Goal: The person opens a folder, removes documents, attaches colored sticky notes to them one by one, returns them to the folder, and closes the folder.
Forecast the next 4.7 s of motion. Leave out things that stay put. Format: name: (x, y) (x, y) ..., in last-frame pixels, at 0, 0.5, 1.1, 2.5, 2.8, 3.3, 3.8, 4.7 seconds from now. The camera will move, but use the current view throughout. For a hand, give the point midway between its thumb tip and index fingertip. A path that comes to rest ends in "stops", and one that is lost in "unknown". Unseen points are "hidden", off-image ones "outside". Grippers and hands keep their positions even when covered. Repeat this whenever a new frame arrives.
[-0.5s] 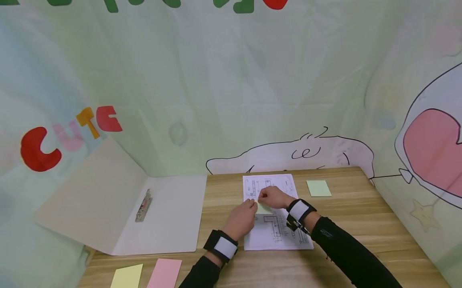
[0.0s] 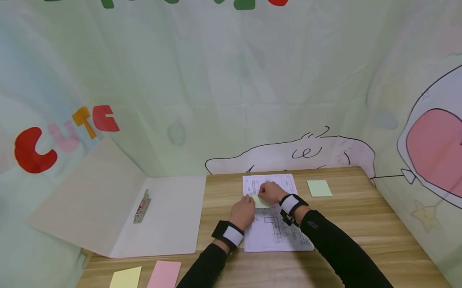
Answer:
green sticky note: (261, 202) (257, 193) (258, 192) (253, 193) (254, 193) (254, 193) (256, 194) (255, 198)
right hand: (250, 194) (250, 188) (250, 186) (246, 187) (247, 187) (251, 187) (256, 187) (264, 188)

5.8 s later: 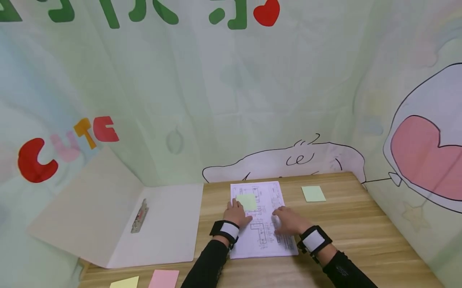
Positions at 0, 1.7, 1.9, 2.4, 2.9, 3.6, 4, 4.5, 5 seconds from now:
pink sticky note pad: (164, 279) (164, 279) (171, 280) (170, 280) (201, 259) (256, 228) (258, 223) (264, 214) (264, 215)
left hand: (236, 209) (168, 280) (168, 279) (165, 277) (194, 248) (247, 214) (248, 207) (254, 212) (256, 217)
right hand: (264, 222) (267, 220) (267, 219) (268, 219) (267, 217) (255, 226) (259, 226) (261, 220) (260, 219)

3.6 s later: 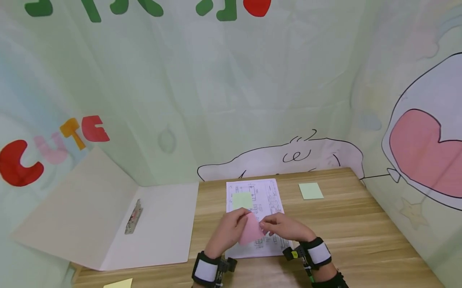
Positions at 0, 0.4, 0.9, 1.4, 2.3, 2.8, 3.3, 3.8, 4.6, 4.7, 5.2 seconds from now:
pink sticky note pad: (250, 230) (253, 224) (259, 214) (258, 215) (262, 221) (261, 223) (261, 226) (261, 225) (261, 222) (263, 222) (270, 215)
pink sticky note: hidden hidden hidden hidden hidden hidden hidden (252, 214) (245, 210) (244, 210) (230, 204)
left hand: (242, 214) (243, 207) (249, 212) (251, 217) (252, 216) (250, 212) (247, 213) (243, 210) (234, 205) (232, 204) (222, 203)
right hand: (250, 226) (254, 226) (257, 219) (256, 219) (252, 212) (251, 216) (254, 218) (255, 218) (258, 216) (258, 216) (266, 211)

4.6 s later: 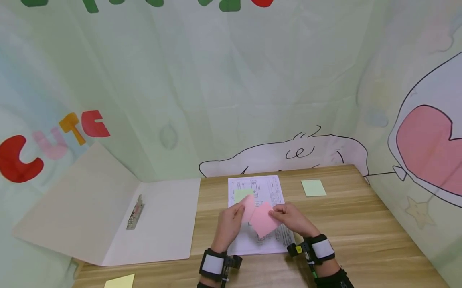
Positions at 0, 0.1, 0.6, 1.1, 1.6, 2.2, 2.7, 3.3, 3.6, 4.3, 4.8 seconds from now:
pink sticky note pad: (264, 220) (265, 219) (272, 213) (306, 204) (334, 202) (342, 190) (341, 187) (337, 189) (344, 189) stops
pink sticky note: (248, 208) (247, 207) (232, 201) (247, 212) (245, 212) (244, 213) (246, 217) (252, 220) (256, 224) (268, 228) (266, 224)
left hand: (236, 203) (234, 202) (225, 200) (240, 209) (236, 209) (235, 212) (237, 215) (241, 218) (244, 219) (253, 224) (252, 232)
right hand: (260, 214) (261, 214) (268, 209) (301, 201) (329, 198) (340, 190) (341, 191) (334, 187) (301, 186) (256, 219) (257, 217)

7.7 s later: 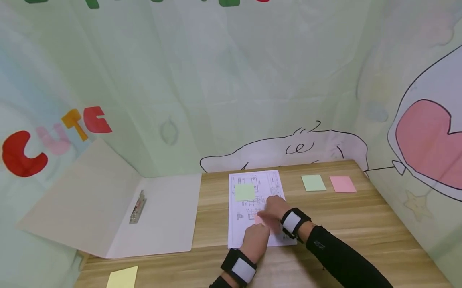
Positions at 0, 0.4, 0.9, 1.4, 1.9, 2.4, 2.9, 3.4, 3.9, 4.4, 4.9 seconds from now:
pink sticky note: (263, 223) (266, 224) (266, 223) (267, 223) (267, 223) (267, 223) (267, 220) (265, 217) (261, 213) (261, 207) hidden
stapled technical drawing document: (259, 207) (259, 207) (259, 207) (259, 207) (259, 207) (259, 207) (259, 206) (259, 206) (261, 208) (262, 213) (263, 217)
left hand: (255, 232) (255, 233) (255, 233) (253, 237) (246, 238) (249, 237) (251, 230) (246, 226) (244, 220) (244, 213) (227, 201)
right hand: (254, 212) (259, 211) (264, 211) (272, 217) (273, 226) (272, 225) (269, 222) (272, 218) (272, 213) (266, 221) (269, 229)

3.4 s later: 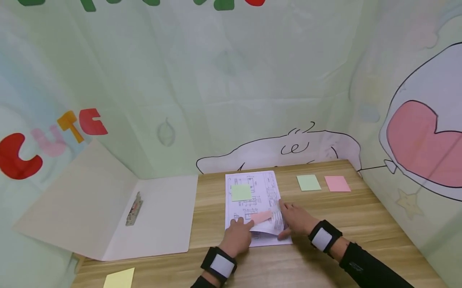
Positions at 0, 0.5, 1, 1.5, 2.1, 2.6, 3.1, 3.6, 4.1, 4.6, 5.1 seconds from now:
pink sticky note: (261, 217) (258, 213) (257, 207) hidden hidden hidden hidden hidden hidden hidden hidden
stapled technical drawing document: (256, 206) (257, 208) (258, 213) (259, 217) (259, 220) (259, 224) (259, 228) (258, 229) stops
left hand: (242, 226) (240, 220) (241, 213) (224, 201) (196, 189) (182, 185) (175, 189) (168, 186) (166, 193) (159, 200) (157, 204)
right hand: (268, 218) (268, 213) (263, 221) (265, 228) (269, 235) (271, 240) (273, 246) stops

